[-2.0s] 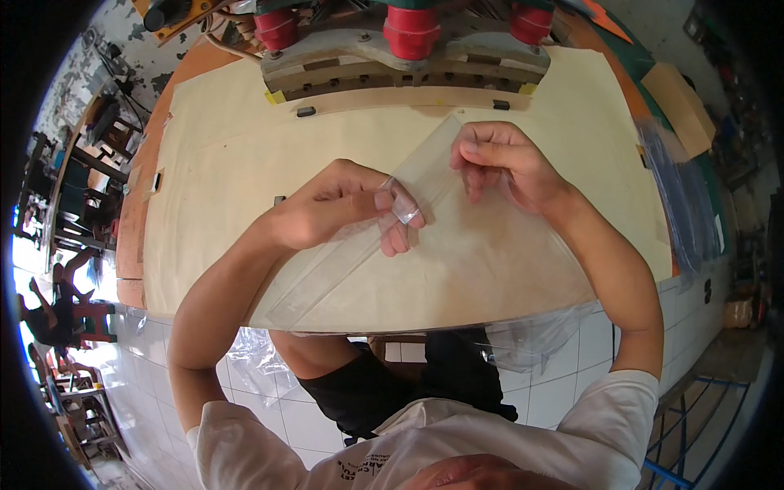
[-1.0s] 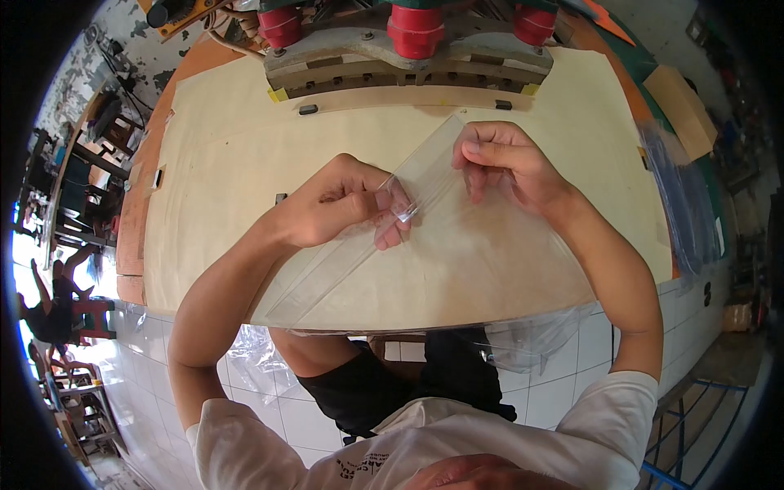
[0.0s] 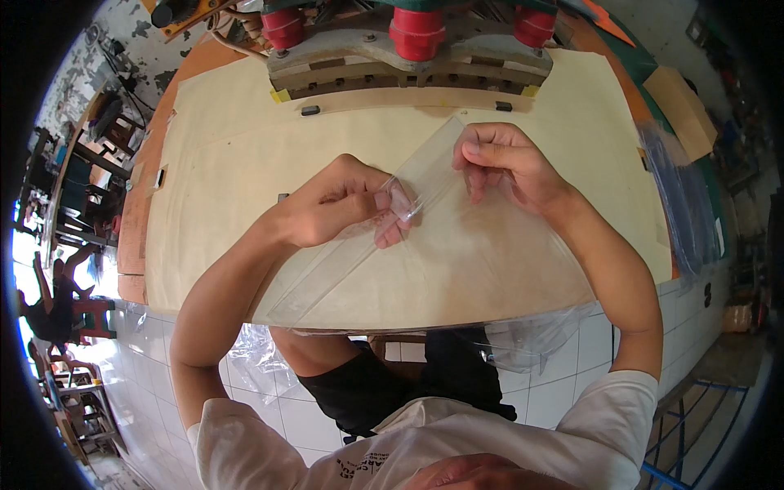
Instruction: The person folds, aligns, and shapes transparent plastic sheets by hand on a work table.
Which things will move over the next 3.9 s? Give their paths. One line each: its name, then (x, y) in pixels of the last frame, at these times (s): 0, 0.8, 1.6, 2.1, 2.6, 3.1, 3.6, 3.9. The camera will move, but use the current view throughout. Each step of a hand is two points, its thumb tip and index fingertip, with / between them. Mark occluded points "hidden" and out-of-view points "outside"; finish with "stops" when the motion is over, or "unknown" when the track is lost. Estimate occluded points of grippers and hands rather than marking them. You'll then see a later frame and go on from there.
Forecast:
left hand: (381, 209)/(403, 225) (376, 206)/(410, 219) (364, 216)/(368, 228) (372, 197)/(356, 203) (373, 190)/(363, 198) (366, 193)/(366, 195) (376, 186)/(364, 196) (379, 177)/(361, 192)

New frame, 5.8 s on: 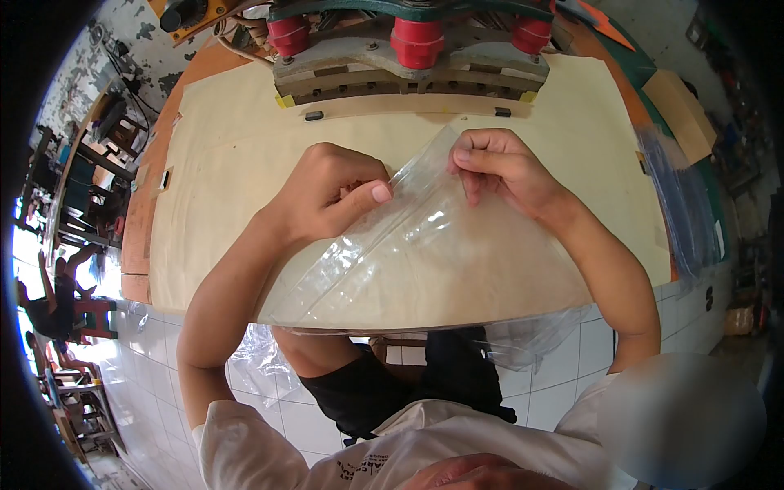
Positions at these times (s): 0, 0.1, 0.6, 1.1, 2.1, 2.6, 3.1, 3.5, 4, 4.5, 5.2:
left hand: (391, 188)/(369, 197) (392, 189)/(368, 199) (396, 188)/(371, 203) (397, 191)/(372, 202) (397, 198)/(370, 202) (398, 198)/(378, 202) (402, 205)/(375, 204) (405, 213)/(370, 206) stops

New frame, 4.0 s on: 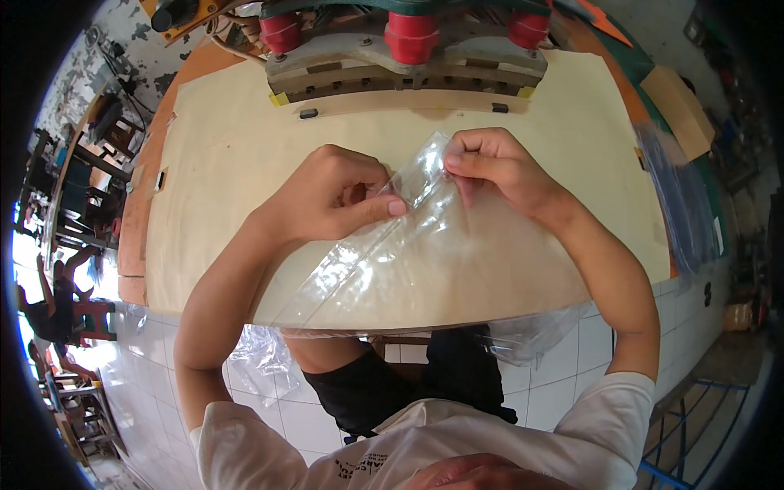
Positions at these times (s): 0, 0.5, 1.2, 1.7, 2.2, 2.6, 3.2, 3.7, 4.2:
left hand: (403, 212)/(362, 205) (403, 210)/(363, 204) (403, 212)/(367, 205) (390, 204)/(370, 200) (394, 204)/(373, 200) (398, 200)/(392, 184) (392, 208)/(397, 202) stops

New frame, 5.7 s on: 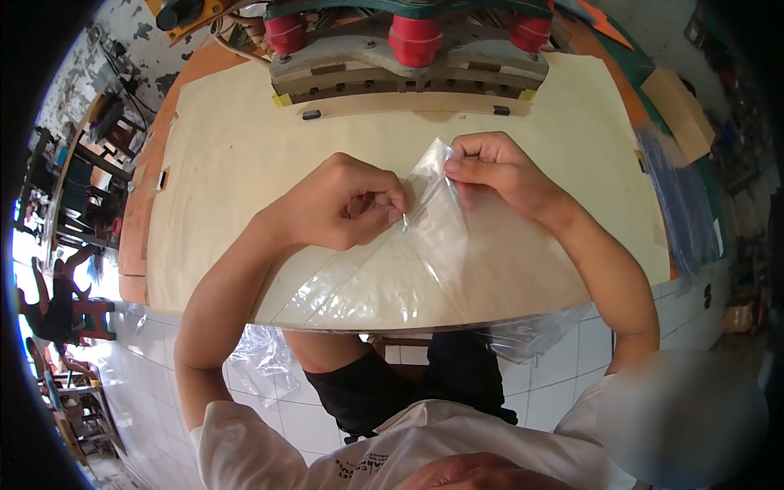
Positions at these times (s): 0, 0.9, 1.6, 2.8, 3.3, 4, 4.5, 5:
left hand: (378, 216)/(390, 209) (377, 218)/(388, 214) (378, 216)/(393, 213) (377, 218)/(393, 214) (379, 216)/(395, 213) (378, 218)/(390, 213) (398, 209)/(387, 193) (395, 211)/(390, 186)

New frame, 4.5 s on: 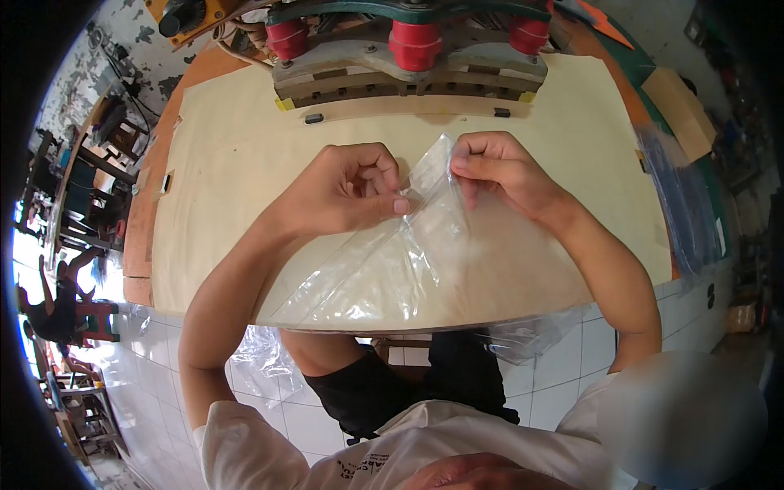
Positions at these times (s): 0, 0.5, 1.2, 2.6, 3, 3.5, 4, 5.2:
left hand: (400, 211)/(389, 196) (397, 214)/(392, 189) (390, 188)/(392, 173) (402, 200)/(405, 174) (408, 212)/(408, 182) stops
right hand: (454, 160)/(461, 181) (454, 164)/(455, 182) (456, 158)/(456, 176) (453, 166)/(454, 183) (449, 182)/(437, 183) stops

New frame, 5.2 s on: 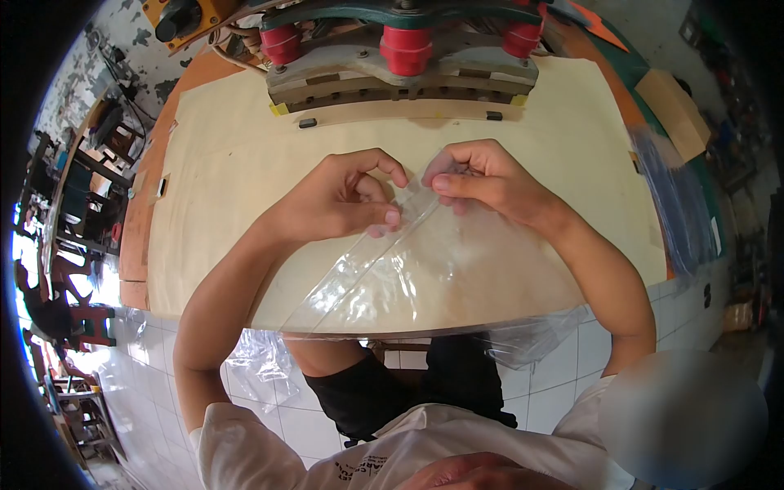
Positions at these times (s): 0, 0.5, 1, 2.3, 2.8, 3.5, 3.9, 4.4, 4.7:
left hand: (397, 217)/(401, 189) (398, 217)/(400, 188) (399, 217)/(401, 189) (401, 222)/(392, 227) (400, 216)/(392, 227) (399, 216)/(388, 229) stops
right hand: (437, 185)/(431, 190) (436, 183)/(430, 190) (436, 183)/(430, 187) (439, 166)/(432, 181) stops

